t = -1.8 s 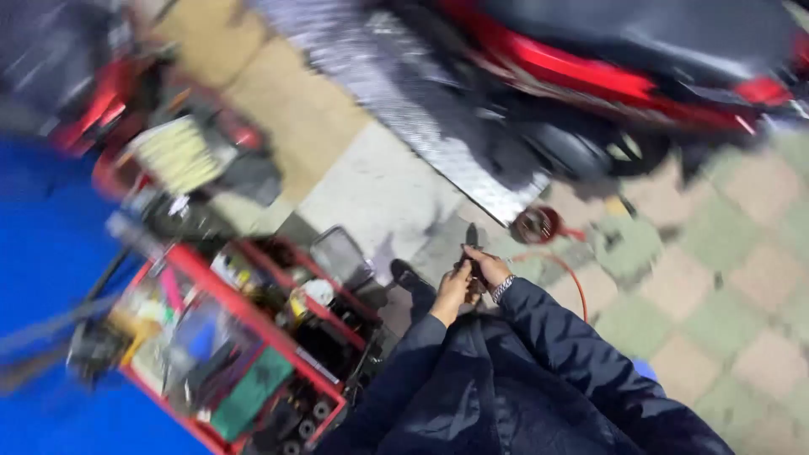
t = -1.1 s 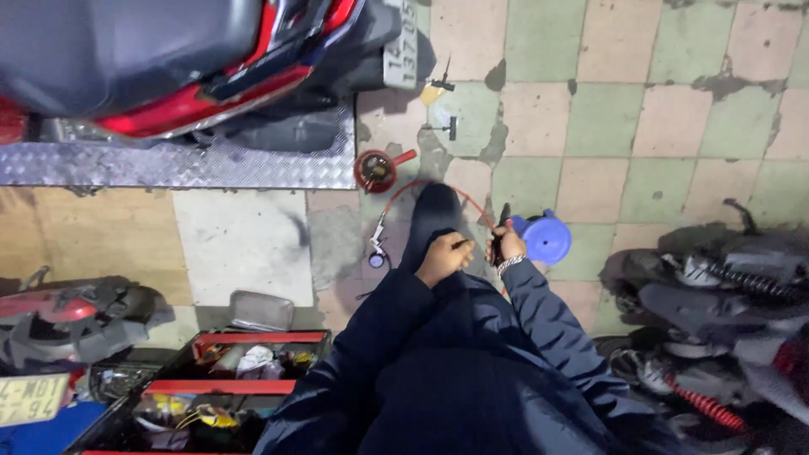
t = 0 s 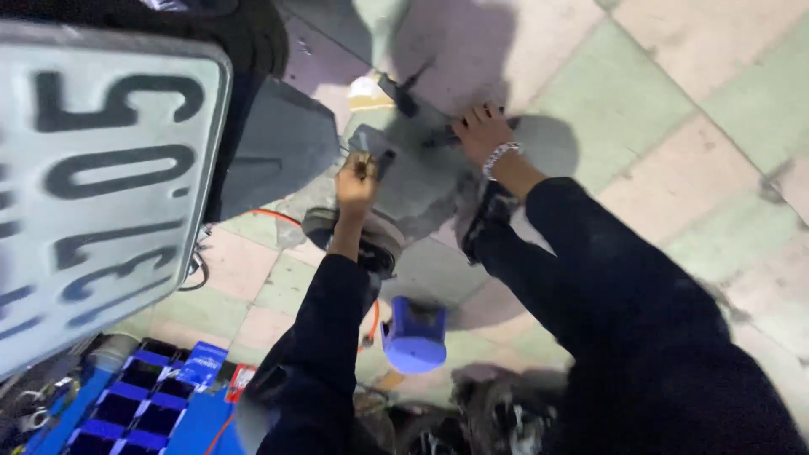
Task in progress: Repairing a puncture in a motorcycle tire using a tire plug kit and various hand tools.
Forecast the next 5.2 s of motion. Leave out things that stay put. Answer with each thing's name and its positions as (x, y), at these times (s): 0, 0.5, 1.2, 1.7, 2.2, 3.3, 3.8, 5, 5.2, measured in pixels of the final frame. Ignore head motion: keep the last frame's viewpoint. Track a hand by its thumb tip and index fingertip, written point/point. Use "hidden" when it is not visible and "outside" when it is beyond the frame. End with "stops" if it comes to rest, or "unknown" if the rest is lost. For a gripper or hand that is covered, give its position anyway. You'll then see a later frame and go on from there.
red-handled pliers: (455, 135) (418, 157) stops
black T-handle reamer: (403, 92) (407, 85) (336, 176) (319, 181) (318, 182) (336, 164) (334, 172) (310, 179) (305, 178)
left hand: (369, 162)/(368, 167) (235, 84)/(233, 80) (253, 123)/(151, 78) (240, 120)/(158, 71) (241, 117)/(156, 72) (257, 137)/(241, 123) (229, 146)/(234, 144) (92, 90)/(103, 26) (87, 99)/(126, 37)
right hand: (462, 134)/(460, 125) (395, 112)/(399, 82) (319, 168)/(320, 143) (298, 176)/(303, 159) (298, 178)/(299, 151) (315, 157)/(313, 131) (316, 164)/(314, 141) (286, 173)/(287, 143) (278, 178)/(284, 135)

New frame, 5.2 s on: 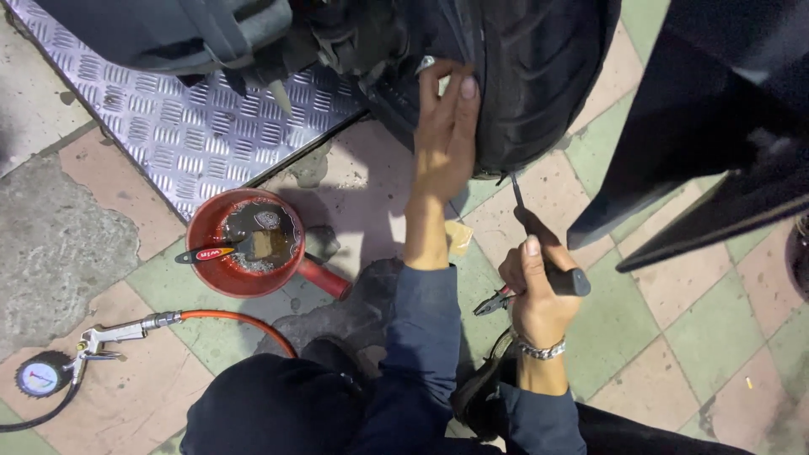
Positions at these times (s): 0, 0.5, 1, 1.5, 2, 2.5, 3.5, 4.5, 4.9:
black T-handle reamer: (538, 253) (537, 256) (540, 244) (542, 241) (531, 239) (536, 237) (508, 236) (510, 230) (537, 230)
left hand: (467, 87)/(489, 77) (460, 71)/(464, 69) (461, 91)/(471, 101) (459, 93)/(466, 101) (456, 91)/(459, 112) (455, 91)/(474, 100) (465, 71)/(460, 62) (469, 76)/(464, 65) (472, 59)/(480, 67)
right hand: (530, 240)/(525, 209) (525, 239)/(520, 221) (521, 222)/(523, 200) (525, 220)/(524, 198) (511, 214)/(513, 192) (526, 226)/(528, 231) (495, 221)/(493, 201) (495, 212)/(481, 198) (518, 207)/(508, 190)

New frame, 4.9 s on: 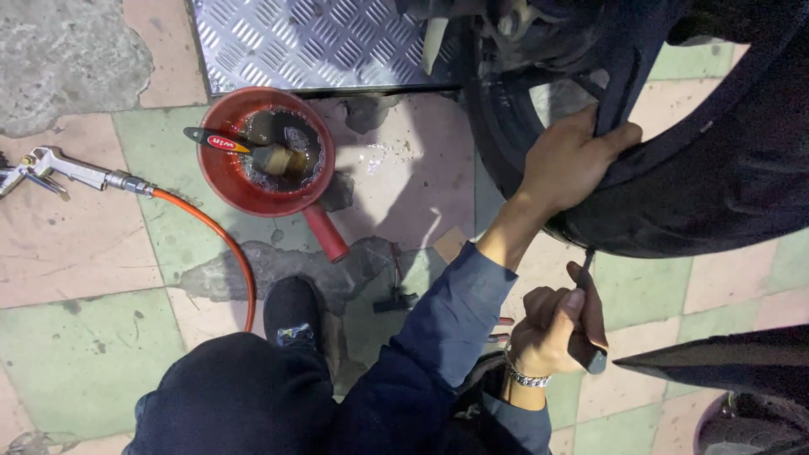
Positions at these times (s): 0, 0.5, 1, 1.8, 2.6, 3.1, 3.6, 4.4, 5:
black T-handle reamer: (582, 325) (565, 320) (556, 319) (559, 309) (564, 302) (566, 299) (558, 295) (561, 280) (558, 279)
left hand: (635, 127)/(622, 133) (622, 127)/(608, 150) (625, 138)/(607, 155) (624, 130)/(610, 137) (619, 134)/(606, 147) (627, 132)/(611, 140) (616, 129)/(602, 146) (612, 130)/(595, 147) (618, 148)/(589, 101)
right hand: (576, 293)/(572, 268) (564, 287)/(564, 266) (570, 284)/(571, 257) (565, 276)/(548, 268) (582, 280)/(567, 262) (577, 255)/(556, 257) (547, 258)/(531, 264) (546, 248)/(538, 267) (561, 262)/(553, 285)

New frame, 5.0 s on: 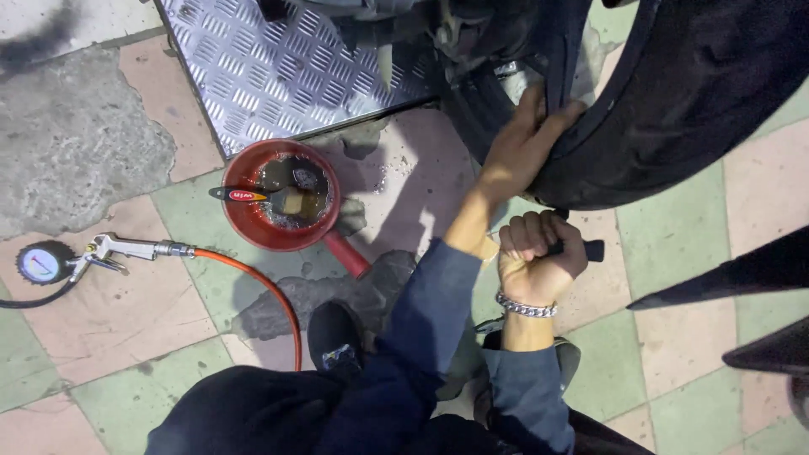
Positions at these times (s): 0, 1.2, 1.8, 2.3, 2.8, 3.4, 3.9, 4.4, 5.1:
black T-handle reamer: (565, 245) (555, 269) stops
black T-handle plug insertion needle: hidden (473, 332) (504, 342) (615, 347) (601, 313) (601, 282) (598, 292) (569, 290) (571, 271)
brown tire plug strip: hidden hidden (502, 257) (596, 234) (590, 211) (612, 197) (612, 201) (587, 207) (573, 209)
left hand: (569, 107)/(545, 75) (562, 195)/(536, 124) (588, 214)/(558, 131) (554, 159)/(539, 94) unknown
right hand: (554, 224)/(554, 248) (543, 284)/(587, 273) (486, 322)/(490, 324) (593, 300)/(598, 267) (581, 274)/(592, 250) (585, 248)/(571, 236) (590, 255)/(568, 252) (576, 255)/(551, 257) (573, 252)/(553, 258)

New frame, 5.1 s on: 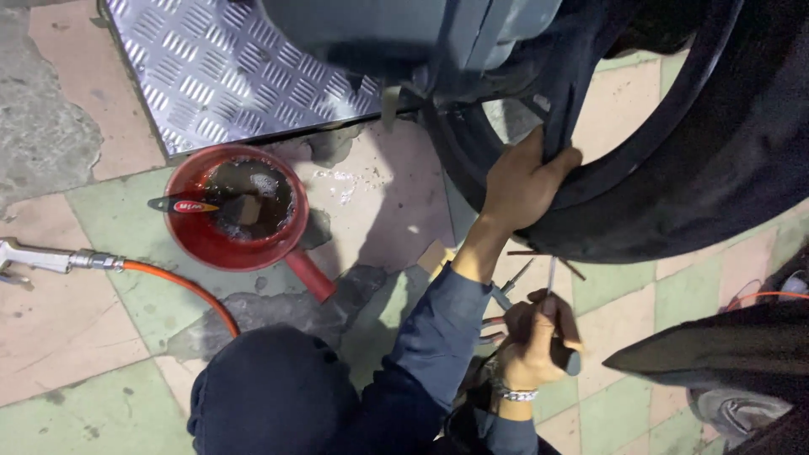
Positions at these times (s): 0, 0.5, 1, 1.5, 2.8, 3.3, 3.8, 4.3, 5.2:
black T-handle plug insertion needle: (555, 331) (543, 317) (545, 307) (552, 310) (545, 314) (534, 331) (537, 349) (508, 422) (420, 341)
brown tire plug strip: (552, 258) (560, 264) (558, 261) (561, 269) (539, 256) (533, 255) (532, 261) (523, 237) (523, 237)
left hand: (577, 149)/(555, 161) (580, 149)/(546, 168) (573, 145)/(538, 156) (578, 145)/(555, 142) (566, 153)/(556, 152) (560, 146)/(556, 143) (562, 148)/(556, 153) (570, 117)/(562, 94) (473, 196)/(474, 189)
right hand: (550, 302)/(529, 303) (543, 299)/(544, 293) (544, 288)/(530, 297) (546, 286)/(556, 282) (532, 281)/(519, 275) (518, 301)/(516, 295) (515, 322)/(518, 308) (486, 393)/(503, 375) (331, 281)/(337, 265)

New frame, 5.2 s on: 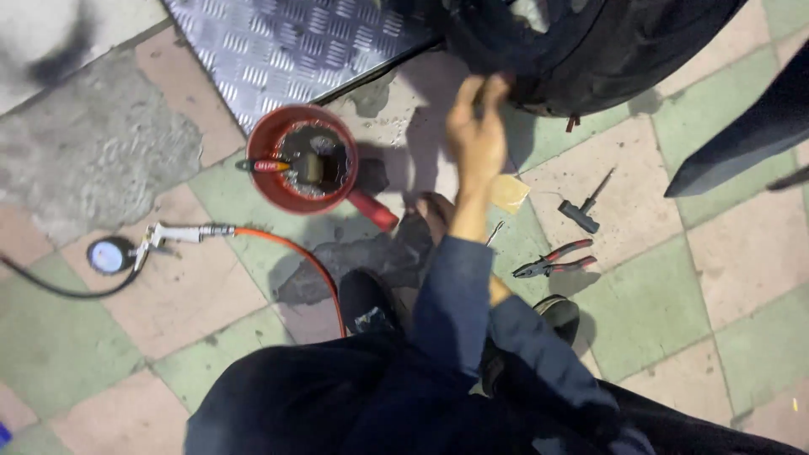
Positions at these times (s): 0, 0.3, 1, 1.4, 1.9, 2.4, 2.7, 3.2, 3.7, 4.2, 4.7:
red plastic scoop with handle: (302, 159) (323, 170) (470, 219) (464, 212) (458, 210) (459, 211) (459, 209) (457, 213) (457, 215) (443, 205) (435, 198)
paintbrush with black and red handle: (283, 167) (283, 167) (427, 206) (448, 195) (431, 192) (505, 197) (523, 179) (520, 158) (471, 161) (412, 195) (421, 210)
left hand: (496, 82)/(500, 80) (365, 156)/(340, 150) (446, 202)/(428, 201) (459, 195)/(447, 159) (457, 191)/(417, 165) (527, 219)/(523, 207) (542, 215)/(548, 207) (502, 185)/(503, 171) (452, 204)/(455, 190) (438, 207)/(388, 191) (492, 223)/(452, 223)
right hand: (399, 229)/(404, 218) (388, 218)/(387, 211) (535, 237)/(530, 232) (536, 223)/(531, 220) (532, 217)/(525, 214) (532, 217)/(527, 214) (533, 217)/(529, 215) (531, 219)/(529, 215) (530, 223)/(525, 218) (523, 265)/(501, 233) (573, 249)/(574, 242)

